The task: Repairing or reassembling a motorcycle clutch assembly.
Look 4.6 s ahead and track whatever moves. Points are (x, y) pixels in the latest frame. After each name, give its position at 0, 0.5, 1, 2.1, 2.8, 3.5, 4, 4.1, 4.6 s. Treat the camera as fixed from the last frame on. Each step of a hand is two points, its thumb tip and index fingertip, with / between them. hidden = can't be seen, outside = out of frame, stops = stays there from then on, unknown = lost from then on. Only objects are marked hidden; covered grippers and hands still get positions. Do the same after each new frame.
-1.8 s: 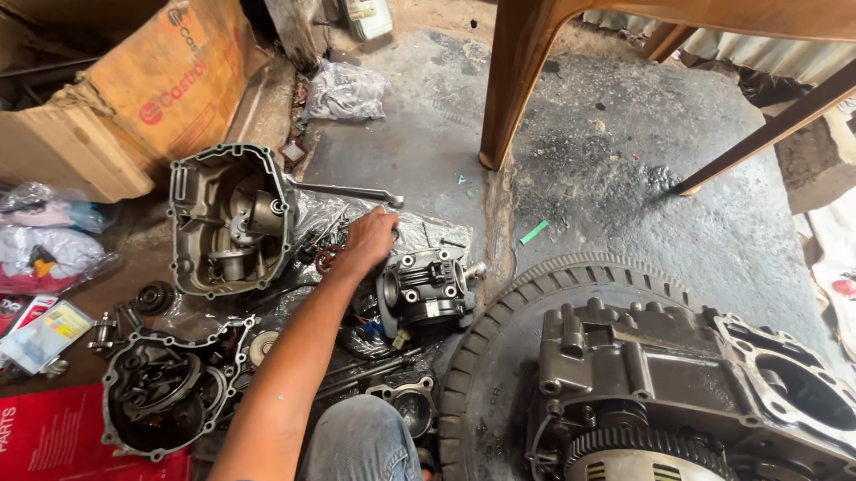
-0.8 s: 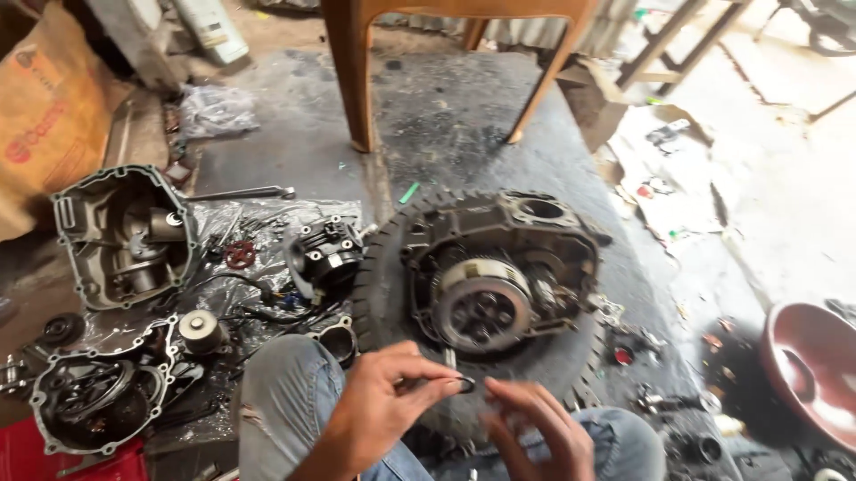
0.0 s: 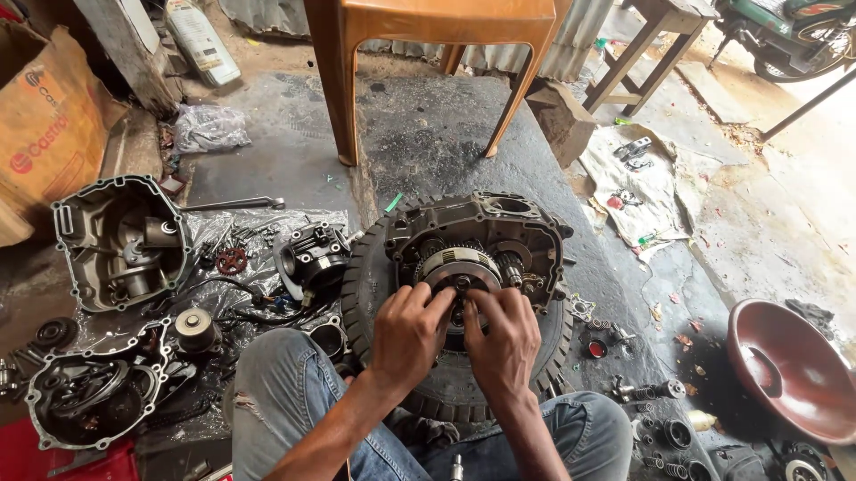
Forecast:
silver clutch nut: hidden (411, 377) (448, 376) (461, 298) stops
left hand: (444, 309)/(448, 288) (390, 321)/(448, 327) (440, 378)/(452, 362) (449, 305)/(436, 257) stops
right hand: (467, 305)/(474, 297) (436, 408)/(445, 366) (461, 387)/(461, 361) (463, 309)/(477, 295) (468, 309)/(476, 294) (471, 312)/(477, 293) (474, 314)/(478, 297) (481, 318)/(480, 297) (483, 324)/(478, 301)

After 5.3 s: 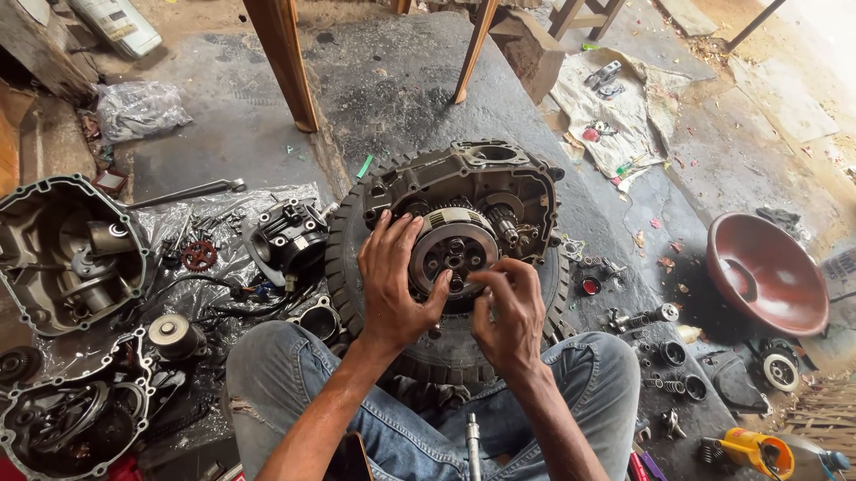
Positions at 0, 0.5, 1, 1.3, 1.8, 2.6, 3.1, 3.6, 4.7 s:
silver clutch nut: (455, 262) (454, 261) (457, 260) (458, 262) (456, 261) (460, 263) (458, 262) (456, 261) (465, 278)
left hand: (447, 273)/(416, 220) (447, 274)/(417, 219) (448, 273)/(418, 218) (447, 270)/(420, 217) (442, 270)/(421, 218) (448, 271)/(426, 213) (447, 267)/(430, 211) (444, 263)/(429, 208) (400, 206)/(374, 166)
right hand: (487, 298)/(474, 267) (488, 296)/(474, 263) (485, 291)/(475, 266) (486, 295)/(475, 263) (479, 293)/(472, 267) (472, 285)/(471, 258) (473, 269)/(466, 253) (464, 274)/(459, 260) (556, 211)/(539, 213)

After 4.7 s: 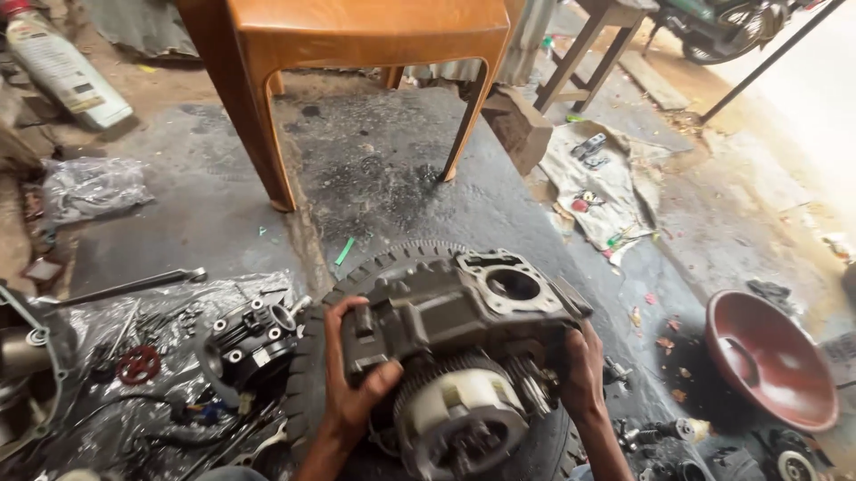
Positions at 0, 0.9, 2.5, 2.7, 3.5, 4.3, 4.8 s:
engine crankcase with clutch: (461, 358) (468, 378) (495, 334) (493, 332) (467, 351) (467, 377) (468, 377)
silver clutch nut: (472, 448) (452, 416) hidden hidden (442, 382) (456, 416) (456, 413)
clutch coil spring: hidden hidden hidden hidden (432, 410) (443, 430) (443, 430)
left hand: (393, 369)/(363, 301) (391, 370)/(366, 315) (424, 345)/(391, 280) (439, 300)/(396, 252) (407, 309)/(373, 256) (409, 302)/(385, 262) (409, 304)/(383, 261)
right hand: (575, 339)/(552, 332) (562, 323)/(559, 331) unknown

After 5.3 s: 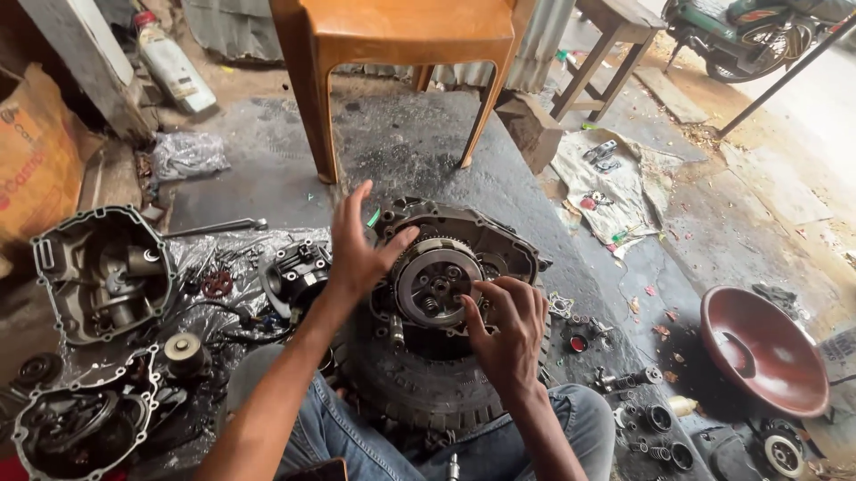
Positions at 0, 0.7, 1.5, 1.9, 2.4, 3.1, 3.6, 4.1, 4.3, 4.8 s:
engine crankcase with clutch: (452, 275) (457, 272) (457, 268) (459, 271) (458, 272) (450, 271) (427, 282) (413, 281) (425, 272) (455, 265)
clutch coil spring: (431, 305) (431, 305) (431, 305) (431, 305) (439, 307) (600, 330) hidden hidden hidden hidden
left hand: (413, 229)/(373, 190) (437, 281)/(445, 239) (442, 266)/(448, 242) (440, 270)/(446, 244) (433, 267)/(442, 241) (423, 270)/(432, 245) (390, 290)/(398, 266) (374, 296)/(381, 267) (389, 285)/(397, 261) (422, 277)/(419, 250)
right hand: (462, 299)/(478, 280) (460, 286)/(459, 261) (464, 298)/(457, 273) (486, 315)/(485, 294) (454, 319)/(448, 304) (614, 324)/(607, 328) (580, 312)/(584, 307) (594, 303)/(600, 300) (596, 305)/(601, 303) (610, 300)/(615, 285)

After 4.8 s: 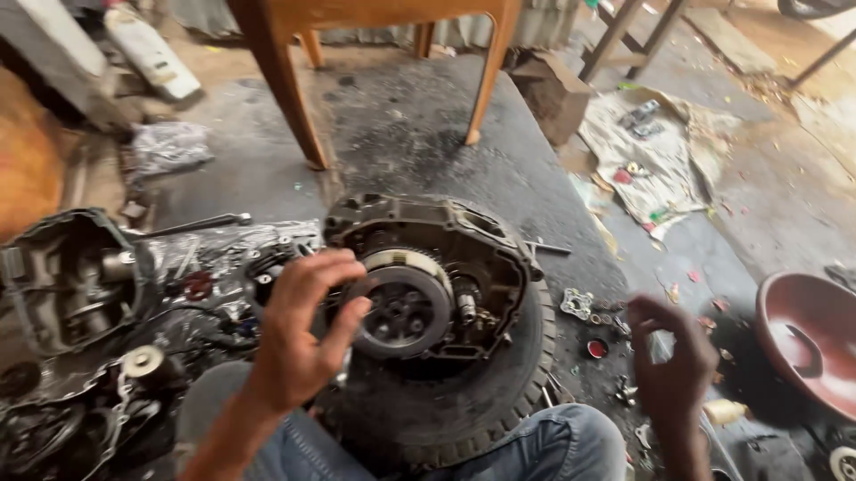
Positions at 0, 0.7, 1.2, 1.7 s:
left hand: (366, 310)/(360, 276) (392, 346)/(379, 338) (385, 336)/(371, 336) (383, 336)/(370, 333)
right hand: (629, 319)/(635, 301) (412, 344)/(417, 328) (399, 339)/(406, 314) (391, 328)/(391, 302)

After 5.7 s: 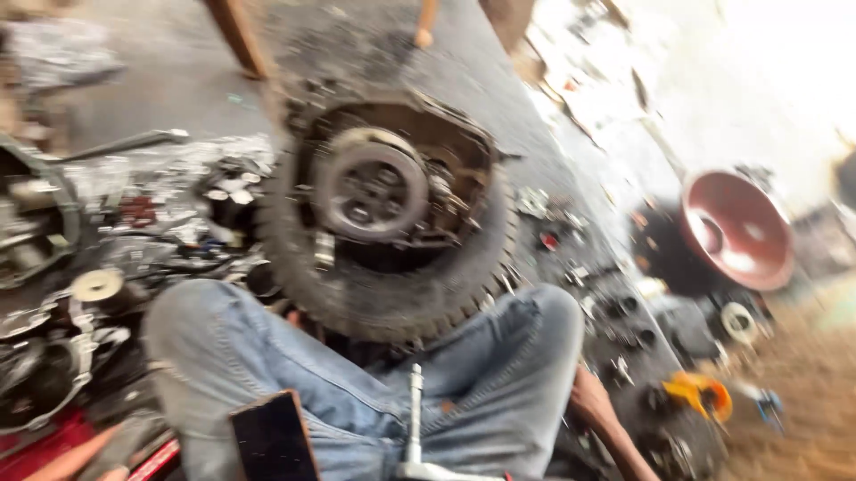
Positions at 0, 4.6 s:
dark rectangular metal bar: (123, 446) (404, 226)
left hand: (127, 450)/(139, 422) (394, 214)/(417, 224)

